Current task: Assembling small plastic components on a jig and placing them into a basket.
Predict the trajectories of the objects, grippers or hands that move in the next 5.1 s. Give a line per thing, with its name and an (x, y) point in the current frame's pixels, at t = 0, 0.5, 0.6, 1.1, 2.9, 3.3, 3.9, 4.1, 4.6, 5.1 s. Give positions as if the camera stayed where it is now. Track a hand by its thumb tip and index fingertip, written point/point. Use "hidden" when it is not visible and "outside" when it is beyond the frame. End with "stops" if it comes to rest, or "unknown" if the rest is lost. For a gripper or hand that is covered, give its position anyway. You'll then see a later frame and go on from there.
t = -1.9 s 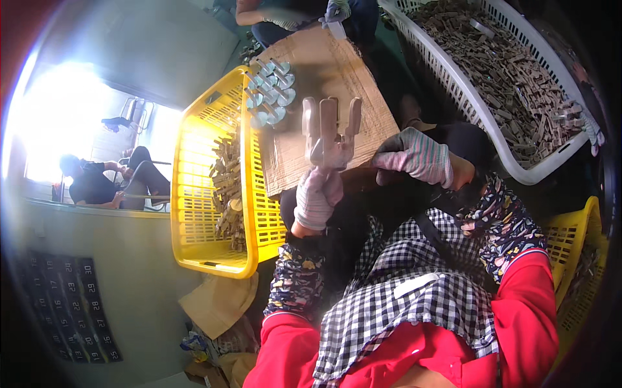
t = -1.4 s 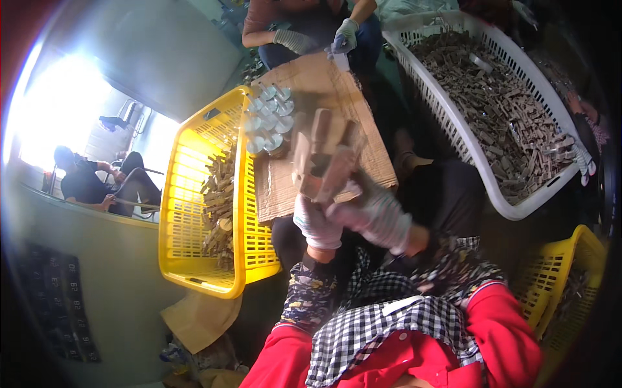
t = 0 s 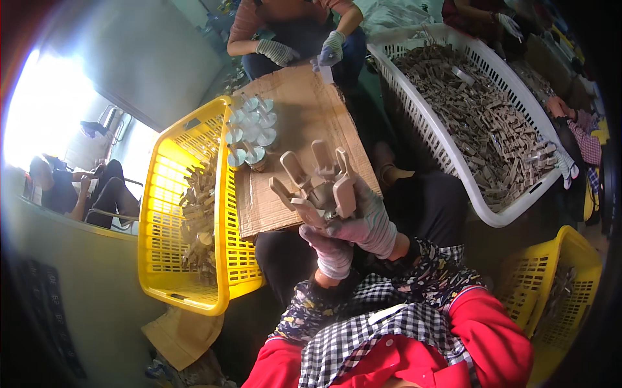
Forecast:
ring of beige plastic clips: (318, 186) (313, 191) (313, 190) (333, 172) (342, 202) (355, 205) (359, 230) (350, 233) (324, 234) (193, 299)
left hand: (293, 229)/(317, 192) (302, 214)/(344, 201) (306, 210)/(352, 204) (285, 199)/(340, 190) (317, 236)/(360, 238) (325, 239)/(362, 238) (356, 248)/(373, 250) (322, 275)/(365, 245) (318, 262)/(340, 227) (222, 290)/(231, 284)
right hand: (327, 233)/(327, 169) (319, 235)/(334, 170) (319, 233)/(335, 170) (337, 216)/(328, 154) (351, 239)/(345, 187) (378, 242)/(360, 185) (376, 273)/(352, 223) (356, 282)/(339, 234) (339, 259)/(312, 234) (302, 251)/(285, 237)

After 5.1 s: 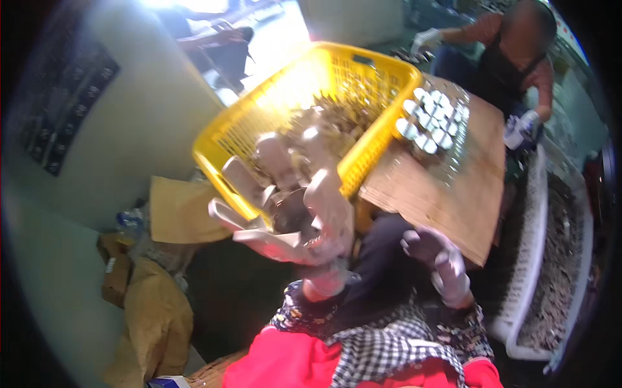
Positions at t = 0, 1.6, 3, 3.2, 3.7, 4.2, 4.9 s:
left hand: (331, 223)/(344, 225) (317, 224)/(305, 208) (482, 169)/(481, 178) (478, 232)/(475, 241) (473, 229)/(470, 231) (444, 168)/(493, 189) (490, 220)/(486, 194)
right hand: (448, 254)/(423, 228) (441, 277)/(442, 261) (538, 278)/(538, 276) (523, 284)/(528, 284) (526, 287)/(533, 282) (529, 235)/(534, 225) (474, 215)/(484, 209)

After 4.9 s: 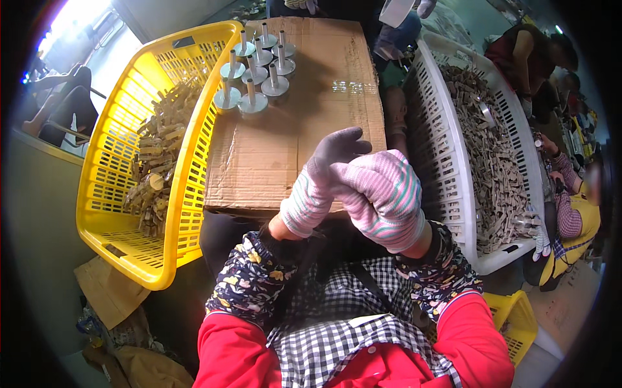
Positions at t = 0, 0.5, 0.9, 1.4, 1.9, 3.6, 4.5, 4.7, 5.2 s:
strip of clear tape: hidden hidden hidden (380, 45) (388, 69) (388, 96) (358, 131) (354, 122) (353, 117)
left hand: (364, 181)/(355, 135) (344, 246)/(360, 144) (317, 23)/(333, 35) (366, 31)/(374, 33) (372, 41)/(378, 47) (398, 120)/(386, 134) (353, 177)/(350, 186) (350, 163)/(349, 172) (351, 163)/(344, 171)
right hand: (332, 189)/(341, 177) (405, 133)/(396, 129) (426, 127)/(422, 127) (383, 60)/(384, 59) (404, 88)/(407, 87) (394, 153)/(392, 143) (400, 149)/(399, 151) (393, 134)/(394, 132) (385, 203)/(382, 185)

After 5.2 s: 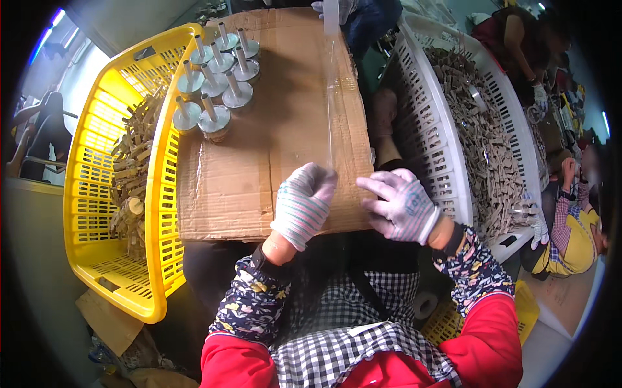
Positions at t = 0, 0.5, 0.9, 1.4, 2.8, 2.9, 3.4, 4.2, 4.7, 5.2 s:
strip of clear tape: (331, 121) (326, 125) (333, 124) (349, 122) (341, 119) (342, 124) (342, 126) (353, 133) (347, 171) (349, 171)
left hand: (333, 176)/(326, 184) (323, 187)/(322, 183) (332, 205)/(331, 195) (310, 119)/(308, 131) (336, 89)/(338, 102) (337, 103)/(342, 115) (344, 128)/(340, 139) (356, 136)/(344, 144) (346, 148)/(343, 151) (344, 154)/(345, 150)
right hand: (374, 215)/(370, 196) (334, 155)/(329, 166) (333, 167)/(326, 168) (348, 173)/(343, 176) (342, 177)/(335, 183) (343, 176)/(335, 180) (347, 180)/(338, 180) (350, 117)/(347, 125) (349, 149)/(347, 155) (348, 170)/(355, 181)

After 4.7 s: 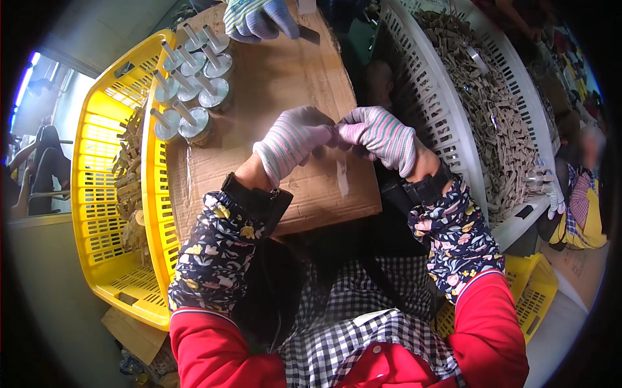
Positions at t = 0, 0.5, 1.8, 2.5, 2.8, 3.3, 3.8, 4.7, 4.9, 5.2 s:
strip of clear tape: (340, 155) (342, 155) (347, 168) (343, 155) (343, 171) (347, 162) (348, 155) (348, 156) (349, 157) (343, 158)
left hand: (334, 131)/(333, 133) (333, 137)/(335, 132) (358, 193)/(360, 211) (358, 208)/(360, 220) (361, 222)/(361, 231) (362, 207)/(362, 215) (360, 204)/(365, 212) (366, 199)/(368, 207) (367, 199)/(369, 206) (361, 200)/(368, 209)
right hand: (338, 131)/(338, 138) (339, 154)/(350, 165) (356, 154)/(356, 162) (341, 176)/(340, 174) (382, 141)/(380, 143) (357, 123)/(355, 127) (371, 145)/(364, 135) (362, 140)/(348, 128) (362, 162)/(350, 148) (361, 199)/(346, 182)

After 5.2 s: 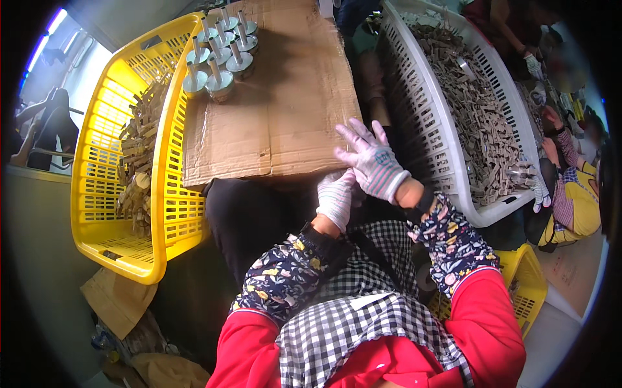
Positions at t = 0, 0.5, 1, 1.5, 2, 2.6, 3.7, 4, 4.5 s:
strip of clear tape: (341, 124) (351, 119) (345, 112) stops
beige plastic clip: hidden hidden hidden hidden (376, 112) (350, 127) stops
left hand: (355, 165)/(360, 176) (354, 168)/(361, 174) (347, 170)/(349, 171) (352, 167)/(356, 174) (358, 166)/(363, 177) (357, 172)/(364, 178) (361, 169)/(367, 176) (346, 169)/(351, 172) (342, 167)/(344, 174)
right hand: (355, 163)/(342, 147) (351, 158)/(341, 136) (470, 143)/(466, 138) (469, 154)/(467, 148) (399, 120)/(388, 114) (369, 124)/(363, 122) (369, 126)/(369, 122) (358, 125)/(364, 121) (464, 133)/(465, 132)

